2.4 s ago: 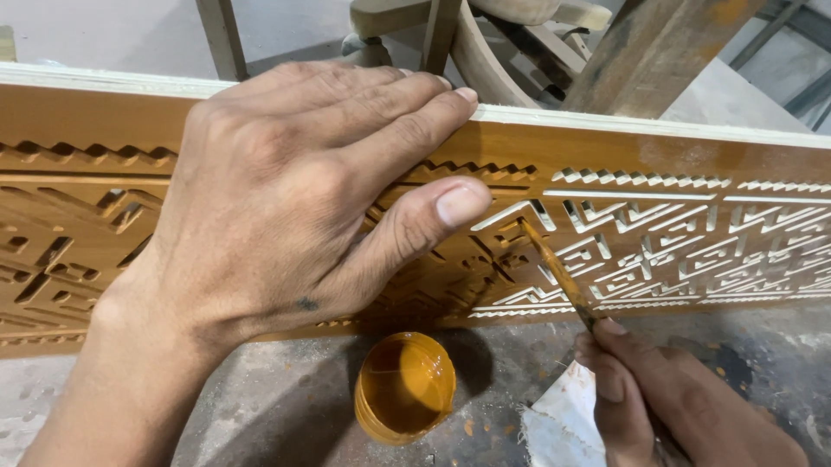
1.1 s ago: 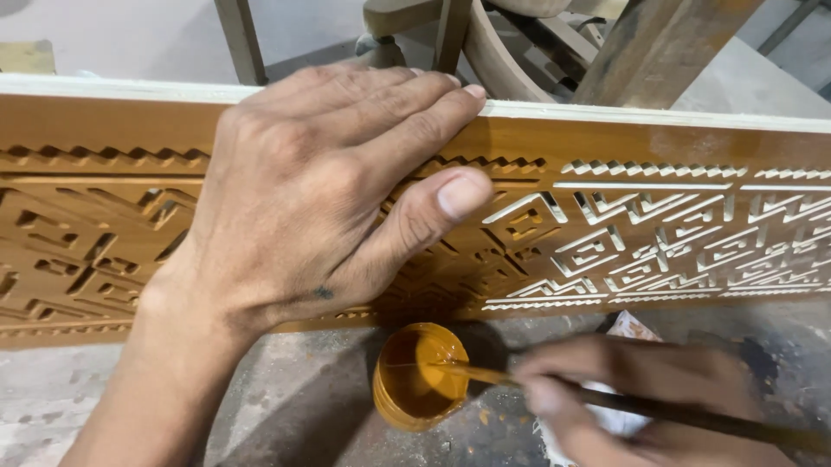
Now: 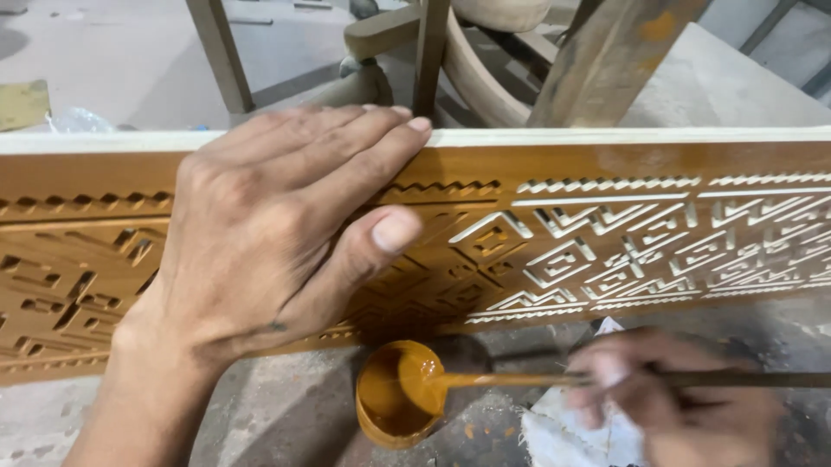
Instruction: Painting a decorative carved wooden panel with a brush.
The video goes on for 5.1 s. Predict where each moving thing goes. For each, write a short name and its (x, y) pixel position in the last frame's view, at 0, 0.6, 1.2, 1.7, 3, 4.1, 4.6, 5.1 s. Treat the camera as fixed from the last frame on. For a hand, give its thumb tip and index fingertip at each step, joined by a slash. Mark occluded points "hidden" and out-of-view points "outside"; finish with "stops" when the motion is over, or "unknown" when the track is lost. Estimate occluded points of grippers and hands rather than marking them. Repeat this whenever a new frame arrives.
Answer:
thin long-handled paintbrush: (630, 379) (648, 332) (661, 286) (594, 315) (589, 337) (608, 339) (683, 285) (604, 329)
left hand: (420, 215)/(412, 129) (419, 208)/(413, 123) (415, 220)/(400, 133) (415, 222)/(396, 135) (418, 222)/(402, 142) (413, 224)/(398, 147) (425, 221)/(399, 147) (421, 232)/(405, 145)
right hand: (597, 363)/(590, 362) (689, 336)/(664, 324) (684, 299)/(687, 280) (599, 330)/(596, 319) (579, 328)/(585, 318) (594, 333)/(591, 324) (733, 296)/(710, 281) (587, 326)/(579, 293)

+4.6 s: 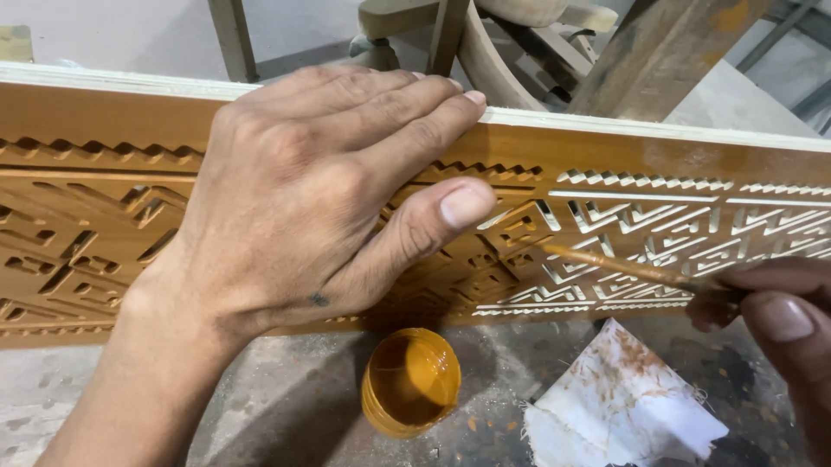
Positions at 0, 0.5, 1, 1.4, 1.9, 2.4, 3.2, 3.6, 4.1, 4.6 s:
thin long-handled paintbrush: (701, 288) (636, 326) (637, 333) (639, 325) (634, 333) (655, 316) (704, 301) (707, 311) (640, 403) (644, 321)
left hand: (492, 197)/(455, 118) (485, 208)/(461, 116) (476, 201)/(453, 120) (477, 207)/(453, 121) (477, 202)/(454, 116) (474, 202)/(451, 118) (485, 186)/(469, 97) (486, 186)/(469, 98) (477, 197)/(459, 98) (481, 199)/(459, 100)
right hand: (756, 301)/(726, 285) (618, 321)/(611, 288) (621, 337)/(615, 304) (621, 328)/(619, 299) (621, 303)/(608, 280) (629, 303)/(633, 277) (645, 269)/(623, 255) (648, 282)/(638, 267) (537, 378)/(533, 360) (586, 335)/(587, 329)

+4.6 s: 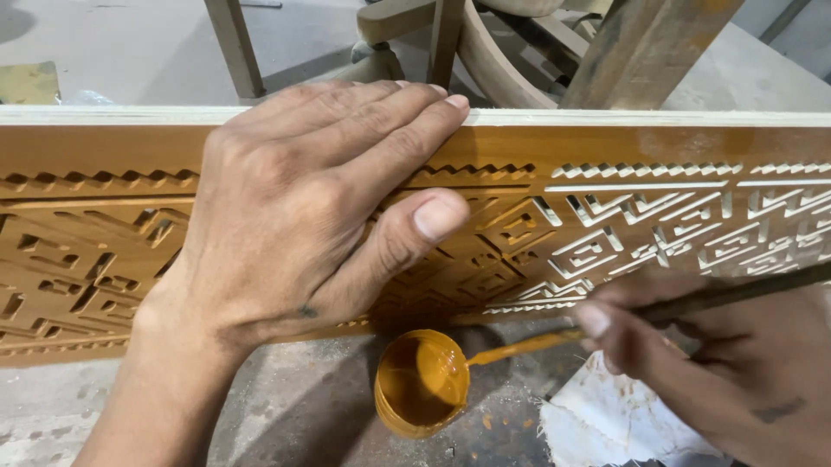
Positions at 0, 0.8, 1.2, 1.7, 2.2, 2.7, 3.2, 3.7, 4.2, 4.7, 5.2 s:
thin long-handled paintbrush: (656, 313) (693, 263) (686, 277) (640, 319) (679, 313) (659, 331) (640, 320) (684, 310) (539, 395) (651, 328) (745, 324)
right hand: (597, 330)/(599, 324) (723, 287)/(702, 264) (675, 298)/(669, 278) (607, 299)/(610, 268) (638, 302)/(645, 270) (618, 300)/(624, 259) (615, 309)/(615, 275) (568, 329)/(564, 305) (499, 409)/(500, 395) (615, 333)/(600, 320) (792, 332)/(753, 327)

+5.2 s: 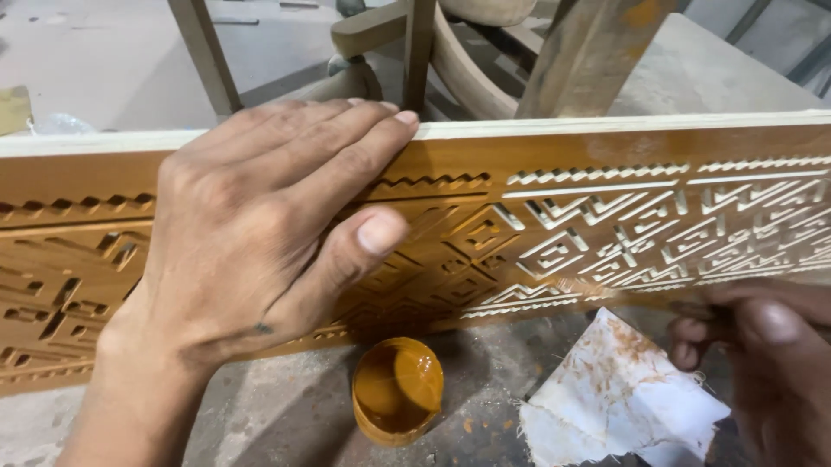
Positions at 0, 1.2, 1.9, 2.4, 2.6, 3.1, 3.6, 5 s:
thin long-handled paintbrush: (708, 311) (630, 338) (600, 312) (593, 318) (598, 322) (614, 369) (530, 357) (600, 329)
left hand: (408, 210)/(398, 121) (398, 198)/(394, 116) (387, 181)/(396, 96) (368, 172)/(392, 105) (363, 178)/(390, 111) (372, 171)/(397, 107) (382, 201)/(395, 110) (397, 206)/(396, 121)
right hand: (749, 317)/(715, 315) (634, 318)/(613, 283) (625, 329)/(606, 293) (621, 328)/(602, 299) (625, 335)/(606, 305) (648, 361)/(617, 344) (496, 379)/(490, 376) (591, 335)/(601, 301)

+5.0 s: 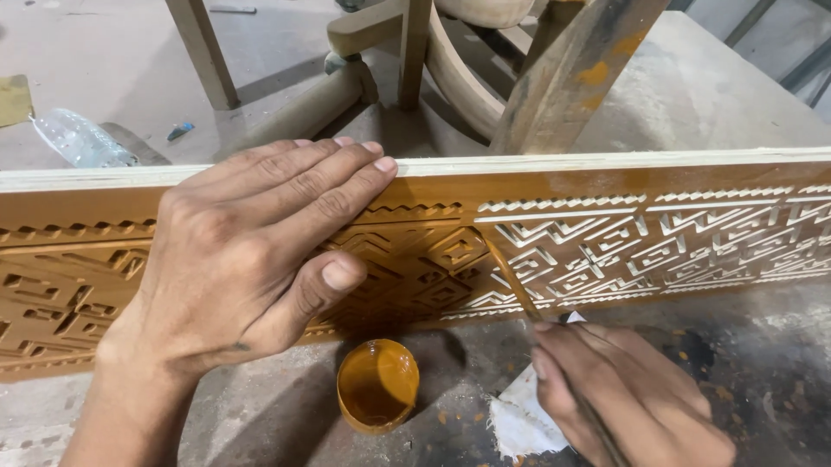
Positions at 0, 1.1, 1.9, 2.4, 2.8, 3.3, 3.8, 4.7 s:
thin long-handled paintbrush: (548, 344) (519, 350) (542, 350) (546, 348) (544, 349) (543, 350) (554, 344) (512, 346)
right hand: (541, 348)/(550, 320) (505, 359)/(518, 332) (537, 369)/(546, 343) (544, 370)/(552, 334) (541, 372)/(546, 341) (547, 372)/(553, 345) (556, 351)/(560, 328) (512, 374)/(519, 336)

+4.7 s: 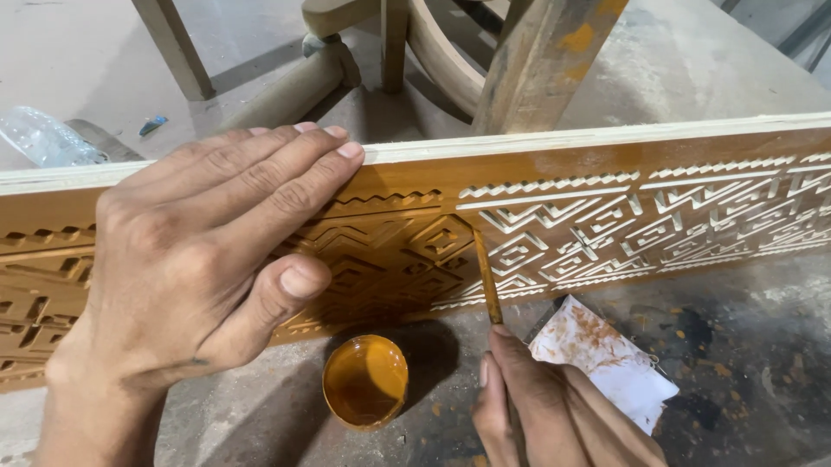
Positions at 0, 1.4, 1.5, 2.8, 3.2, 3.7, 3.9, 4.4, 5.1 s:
thin long-handled paintbrush: (501, 340) (536, 344) (546, 348) (573, 399) (484, 359) (583, 332) (618, 344) (585, 351) (559, 349)
right hand: (503, 369)/(508, 330) (541, 370)/(543, 341) (549, 367)/(549, 341) (526, 372)/(516, 360) (437, 373)/(435, 366) (546, 320)/(538, 323) (626, 327)/(609, 323) (618, 374)/(601, 337) (564, 357)/(562, 321)

